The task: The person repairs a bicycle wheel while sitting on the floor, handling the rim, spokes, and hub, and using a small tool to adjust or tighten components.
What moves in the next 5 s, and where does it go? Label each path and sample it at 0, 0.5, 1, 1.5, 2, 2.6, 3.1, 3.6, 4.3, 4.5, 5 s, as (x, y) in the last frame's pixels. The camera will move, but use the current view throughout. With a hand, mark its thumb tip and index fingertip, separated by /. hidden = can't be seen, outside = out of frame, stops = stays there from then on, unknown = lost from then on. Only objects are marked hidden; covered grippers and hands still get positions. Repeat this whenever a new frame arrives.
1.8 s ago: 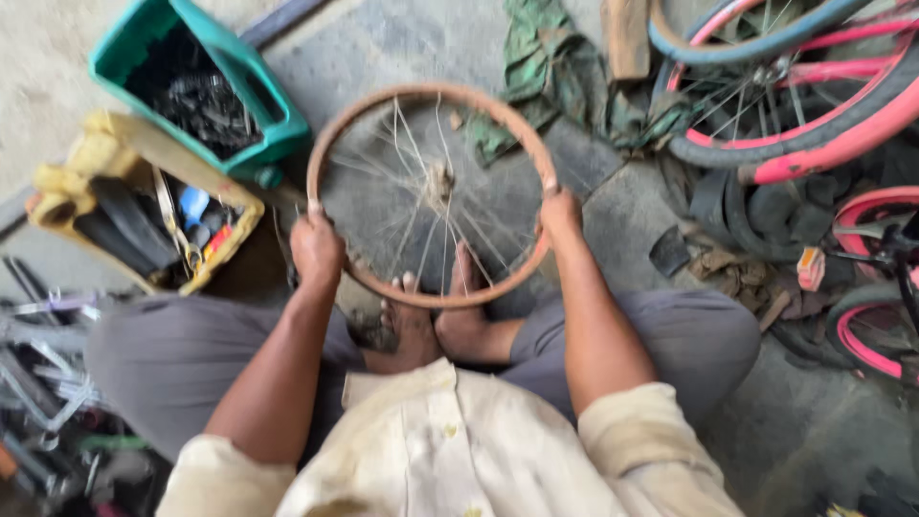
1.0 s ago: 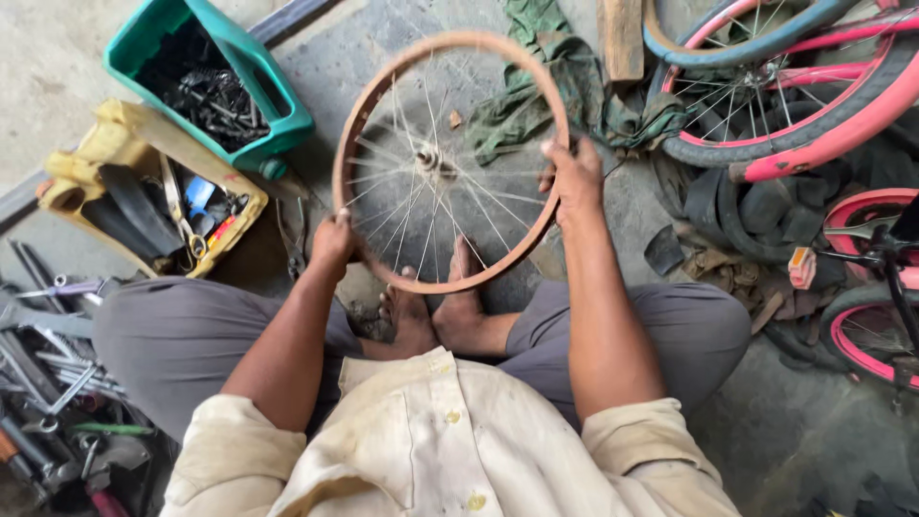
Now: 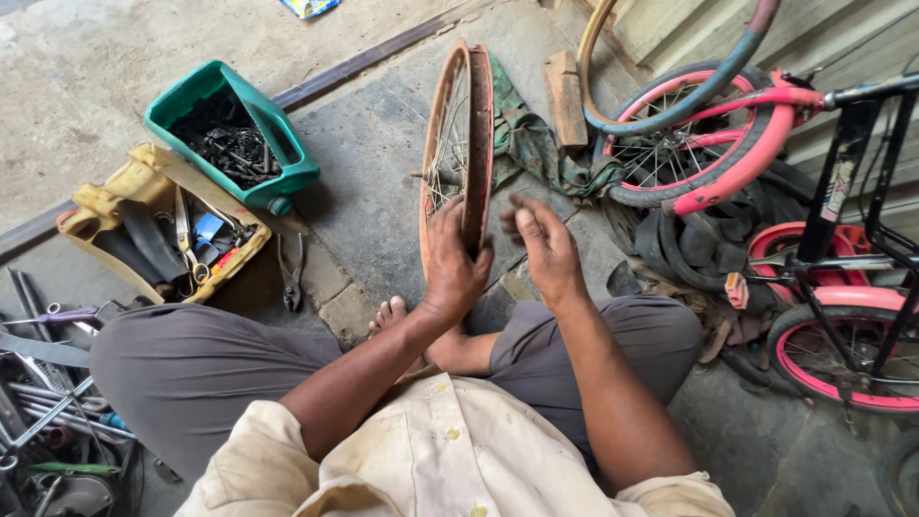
rusty spoked bicycle wheel: (457, 169) (453, 168) (413, 198) (411, 169) (400, 148) (410, 150) (413, 152) (455, 130) (439, 147) (443, 171) (449, 179)
left hand: (489, 246)/(467, 198) (384, 171)/(334, 104) (322, 173)/(299, 147) (299, 142)/(296, 134) (286, 125)/(279, 118) (300, 125)/(288, 119) (303, 129)/(288, 120) (300, 97)/(290, 81) (471, 183)/(430, 125) (429, 162)/(422, 145) (426, 230)/(413, 191)
right hand: (501, 229)/(503, 204) (539, 208)/(559, 157) (527, 171)/(512, 126) (534, 110)/(520, 122) (517, 106)/(509, 115) (506, 112)/(508, 119) (501, 132)/(509, 133) (523, 118)/(536, 117) (550, 151)/(549, 122) (474, 200)/(476, 154) (460, 208)/(470, 188)

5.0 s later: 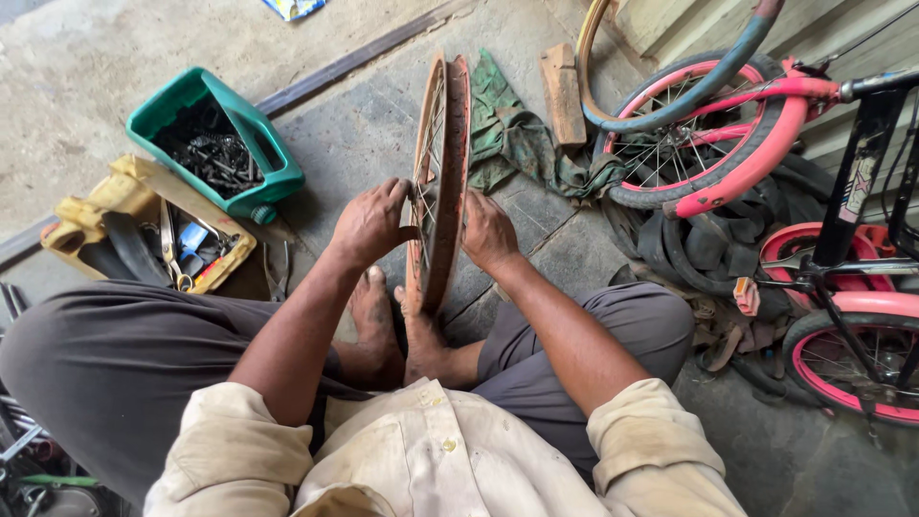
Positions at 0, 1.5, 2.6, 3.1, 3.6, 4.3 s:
rusty spoked bicycle wheel: (439, 184) (437, 208) (436, 196) (440, 170) (336, 183) (360, 191)
left hand: (417, 234)/(404, 196) (396, 201)/(396, 194) (395, 196)/(396, 193) (436, 194)/(417, 156) (328, 235)/(297, 189) (341, 277)/(331, 238)
right hand: (451, 212)/(461, 193) (460, 197)/(458, 206) (458, 195)/(458, 199) (464, 193)/(462, 195) (422, 261)/(424, 241) (435, 258)/(420, 230)

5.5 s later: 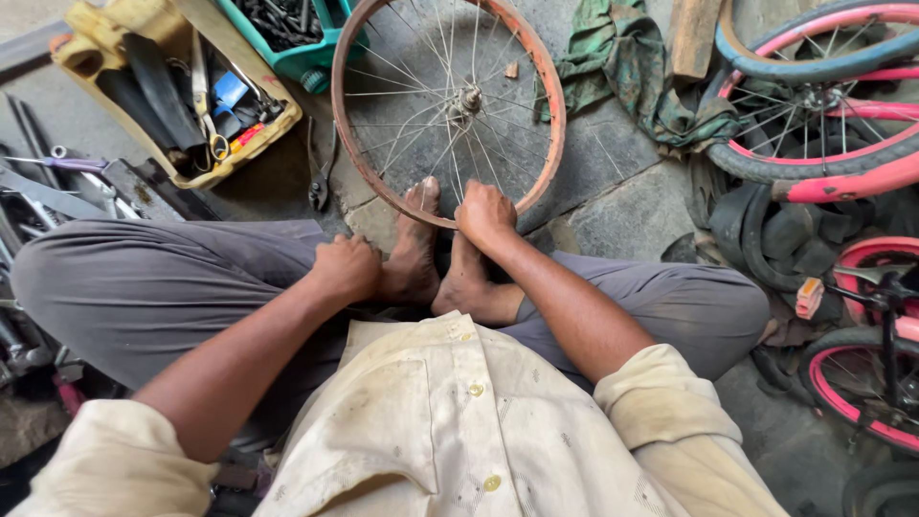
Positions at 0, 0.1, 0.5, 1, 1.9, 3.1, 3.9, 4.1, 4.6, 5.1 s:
rusty spoked bicycle wheel: (451, 103) (454, 104) (453, 104) (451, 103) (463, 112) (472, 123) stops
left hand: (379, 272)/(373, 263) (367, 276)/(365, 264) (385, 271)/(376, 268) (456, 188)/(446, 178) (438, 189)/(440, 168) (476, 191)/(473, 184) (498, 186)/(503, 191) (502, 182)/(508, 187) (500, 199)/(499, 180) (477, 203)/(480, 178)
right hand: (467, 206)/(472, 198) (467, 206)/(473, 198) (453, 202)/(471, 199) (470, 201)/(477, 188) (473, 185)/(471, 145) (496, 142)/(478, 144) (489, 147)/(474, 146) (490, 146)/(475, 151) (477, 160)/(476, 154) (484, 157)/(484, 154)

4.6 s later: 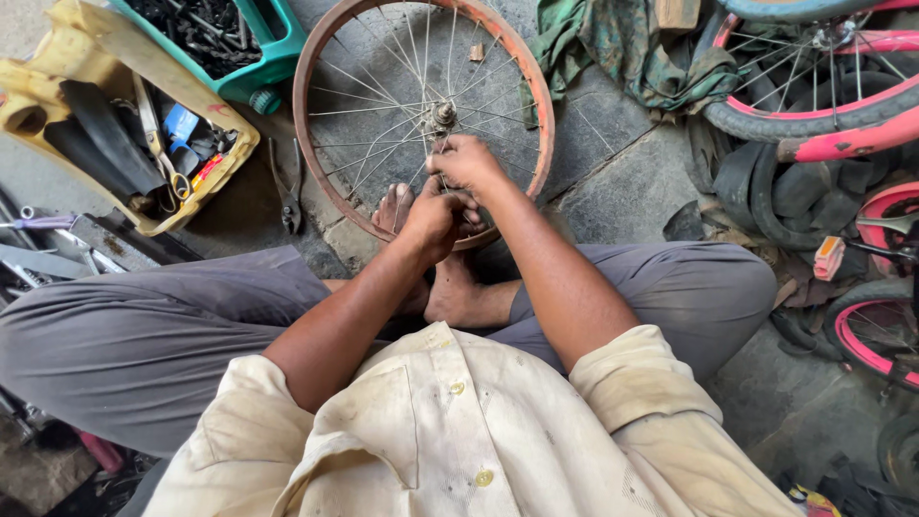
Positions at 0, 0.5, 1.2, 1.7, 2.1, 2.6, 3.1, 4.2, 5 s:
left hand: (464, 200)/(461, 179) (442, 206)/(443, 178) (443, 225)/(445, 214) (422, 227)/(424, 211) (411, 222)/(419, 214) (397, 200)/(392, 197) (307, 152)/(335, 177) (346, 167)/(330, 159) (414, 218)/(419, 198)
right hand: (435, 161)/(435, 152) (444, 155)/(445, 150) (451, 183)/(429, 175) (442, 198)/(425, 202) (444, 201)/(426, 200) (445, 181)/(425, 172) (373, 183)/(356, 159) (405, 223)/(389, 211) (431, 178)/(409, 153)

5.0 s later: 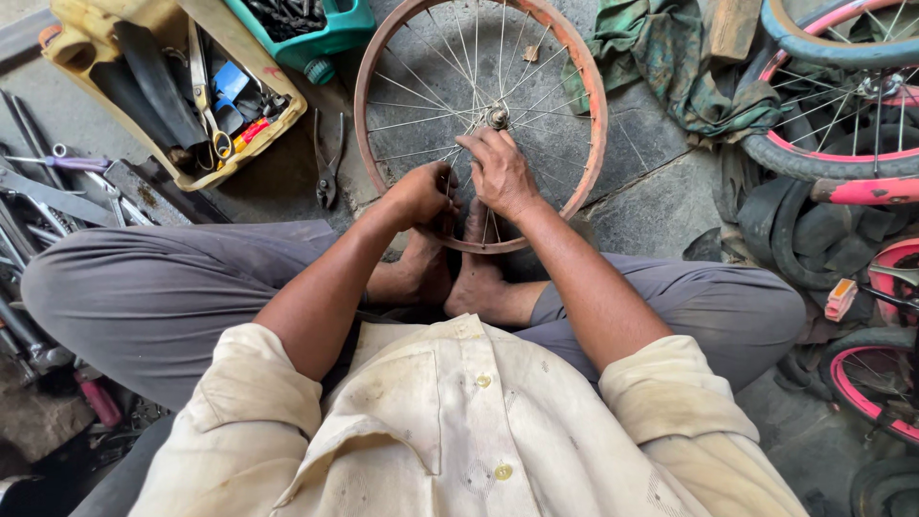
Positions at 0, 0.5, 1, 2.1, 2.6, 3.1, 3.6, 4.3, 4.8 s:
rusty spoked bicycle wheel: (481, 121) (494, 126) (495, 127) (496, 124) (473, 121) (460, 100) (392, 163) (376, 174) (370, 175)
left hand: (449, 203)/(456, 184) (451, 198)/(456, 181) (470, 214)/(479, 203) (463, 210)/(469, 192) (427, 194)/(416, 175) (372, 132)/(347, 111) (356, 89)/(308, 62) (278, 192)/(322, 210) (253, 187)/(294, 200)
right hand: (475, 165)/(459, 137) (488, 163)/(464, 131) (494, 162)/(474, 135) (496, 159)/(477, 135) (458, 163)/(451, 146) (459, 127)/(444, 102) (392, 179)/(414, 137) (359, 205)/(398, 185) (320, 263)/(317, 234)

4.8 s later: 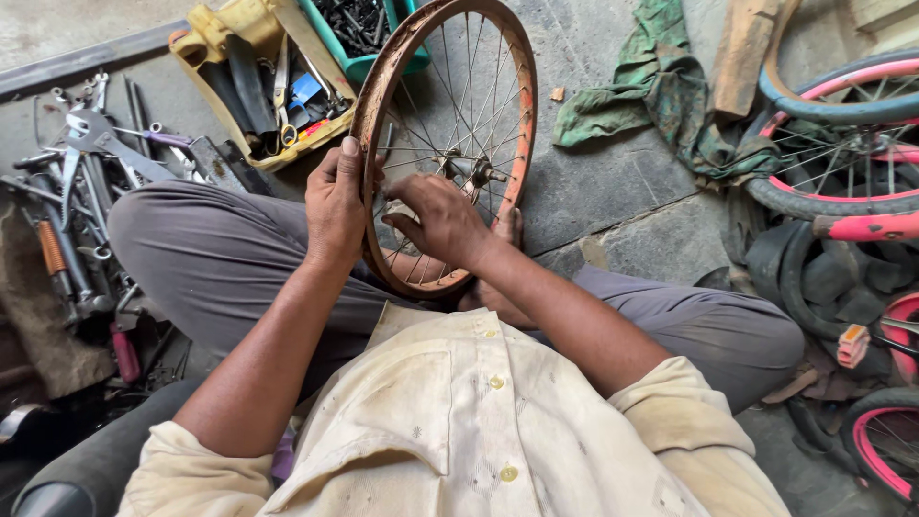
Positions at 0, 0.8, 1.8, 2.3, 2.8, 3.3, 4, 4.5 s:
left hand: (348, 144)/(375, 166) (354, 139)/(375, 180) (351, 140)/(370, 177) (358, 141)/(379, 179) (358, 146)/(389, 167) (393, 163)/(410, 156) (409, 133)/(412, 133) (341, 157)/(391, 163)
right hand: (388, 222)/(391, 195) (396, 223)/(405, 213) (418, 204)/(388, 195) (420, 215)/(403, 210) (446, 163)/(444, 135) (447, 162)/(453, 146) (467, 169)/(462, 164) (442, 178)/(455, 144)

